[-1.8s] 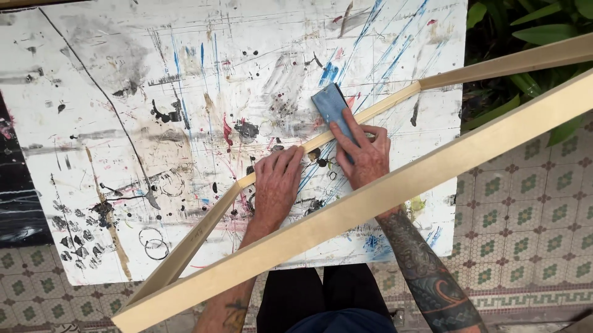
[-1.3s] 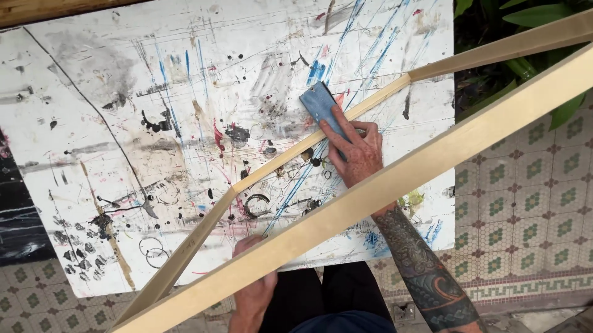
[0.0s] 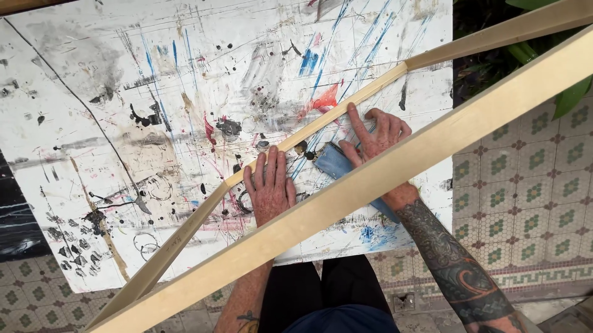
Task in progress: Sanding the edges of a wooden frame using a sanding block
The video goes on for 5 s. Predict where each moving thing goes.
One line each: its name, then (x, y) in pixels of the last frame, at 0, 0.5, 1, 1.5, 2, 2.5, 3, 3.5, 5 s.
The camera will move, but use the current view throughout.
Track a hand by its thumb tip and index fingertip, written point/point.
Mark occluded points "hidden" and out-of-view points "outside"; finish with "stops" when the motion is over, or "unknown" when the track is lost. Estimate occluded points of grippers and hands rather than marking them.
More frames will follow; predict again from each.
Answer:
blue sanding block: (345, 172) (345, 172) (345, 172) (372, 159) (392, 67) (345, 101) (399, 72) (350, 103) (401, 75)
right hand: (337, 144)/(345, 109) (387, 110)/(401, 75) (364, 126)/(375, 91) (373, 188)/(367, 165) (378, 105)/(377, 81) (352, 130)/(346, 108) (384, 115)/(381, 90) (355, 129)/(348, 108) (386, 120)/(381, 94)

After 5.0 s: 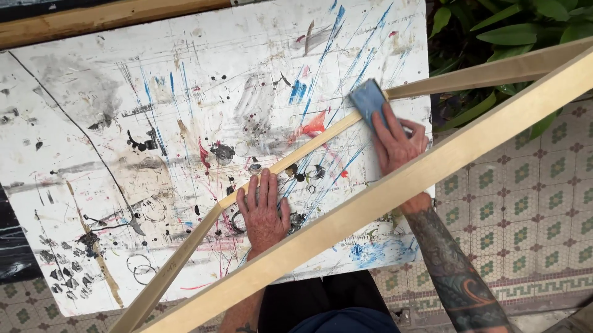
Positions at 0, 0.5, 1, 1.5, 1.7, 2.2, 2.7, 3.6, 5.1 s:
blue sanding block: (376, 111) (335, 127) (365, 124) (372, 102) (372, 101) (380, 119) (351, 107) (382, 102) (318, 130)
left hand: (283, 198)/(276, 174) (284, 198)/(276, 174) (282, 197)/(274, 174) (227, 245)/(181, 229) (205, 223)/(196, 212) (191, 208)/(185, 201) (188, 200)/(185, 195) (186, 197)/(186, 193) (187, 195)/(182, 184)
right hand: (371, 144)/(366, 121) (348, 144)/(341, 123) (365, 148)/(358, 128) (371, 125)/(373, 101) (369, 127)/(369, 106) (374, 143)/(373, 120) (350, 136)/(353, 110) (379, 123)/(378, 101) (329, 153)/(322, 133)

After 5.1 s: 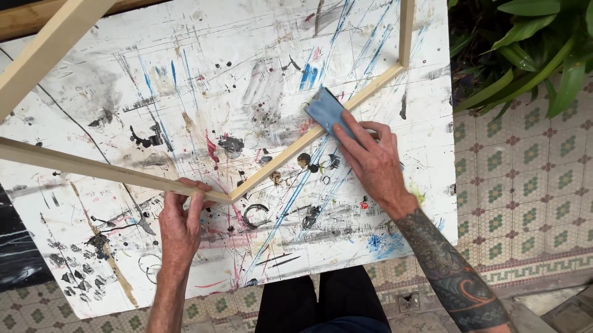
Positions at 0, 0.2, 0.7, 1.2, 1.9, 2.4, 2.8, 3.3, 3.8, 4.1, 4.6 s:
light wooden frame: (313, 134) (317, 132) (295, 147) (309, 133) (305, 137) (303, 134) (297, 140) (292, 140) (285, 145) (280, 147) (276, 150)
blue sanding block: (335, 118) (362, 92) (315, 138) (351, 111) (336, 121) (283, 133) (264, 164) (283, 171) (244, 188) (240, 194) (255, 192)
right hand: (346, 143)/(339, 121) (359, 124)/(357, 100) (326, 160)/(317, 139) (344, 141)/(341, 119) (331, 149)/(325, 128) (294, 160)/(286, 140) (278, 183)/(268, 165) (281, 193)/(272, 176) (252, 206)/(244, 189) (245, 213)/(240, 196) (254, 212)/(250, 195)

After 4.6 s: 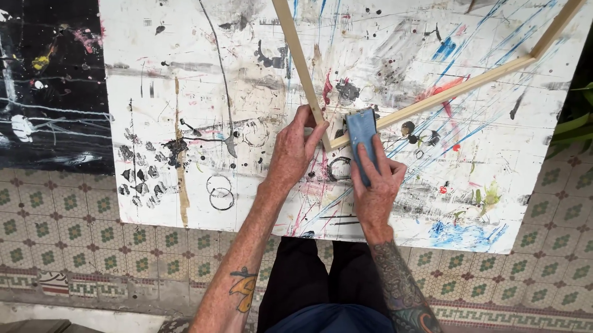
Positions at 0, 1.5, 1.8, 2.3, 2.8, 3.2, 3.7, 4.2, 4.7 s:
light wooden frame: (432, 101) (420, 110) (452, 115) hidden outside (443, 127) (451, 132) stops
blue sanding block: (363, 144) (433, 130) (522, 174) (445, 174) (411, 153) (387, 138) (385, 140) (378, 145) (379, 130)
left hand: (328, 123)/(321, 107) (328, 127)/(320, 117) (340, 109)/(337, 94) unknown
right hand: (352, 165)/(358, 146) (420, 152)/(427, 134) (507, 178)/(528, 162) (429, 194)/(445, 173) (376, 167)/(385, 147) (376, 162)/(379, 140) (377, 159)/(381, 138) (366, 173)/(371, 150) (372, 156)/(377, 135)

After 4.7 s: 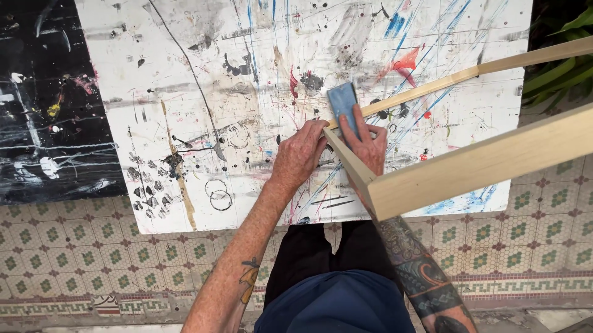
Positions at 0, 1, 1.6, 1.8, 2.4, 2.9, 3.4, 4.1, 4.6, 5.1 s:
blue sanding block: (347, 113) (336, 129) (336, 123) (366, 115) (365, 123) (337, 128) (355, 117) (338, 123) (370, 123) (335, 125)
right hand: (347, 139)/(346, 118) (337, 151)/(339, 129) (338, 146)/(339, 124) (356, 141)/(357, 120) (356, 146)/(356, 125) (339, 150)/(339, 130) (346, 146)/(349, 124) (338, 148)/(340, 126) (358, 147)/(359, 125) (336, 147)/(339, 126)

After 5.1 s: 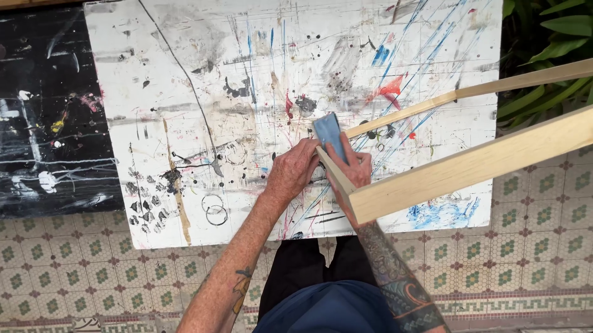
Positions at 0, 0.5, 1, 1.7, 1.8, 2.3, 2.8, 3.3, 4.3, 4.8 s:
light wooden frame: (387, 119) (390, 116) (387, 118) (393, 113) (393, 115) (389, 118) (399, 113) (392, 116) (393, 116) (401, 112)
blue sanding block: (332, 141) (360, 132) (331, 141) (338, 142) (366, 134) (331, 144) (381, 129) (347, 136) (336, 139) (383, 124)
right hand: (332, 161)/(336, 142) (351, 153)/(351, 135) (336, 159)/(336, 140) (339, 163)/(338, 143) (354, 152)/(353, 133) (337, 159)/(334, 140) (370, 148)/(370, 130) (353, 153)/(350, 134) (344, 154)/(339, 136) (371, 142)/(370, 124)

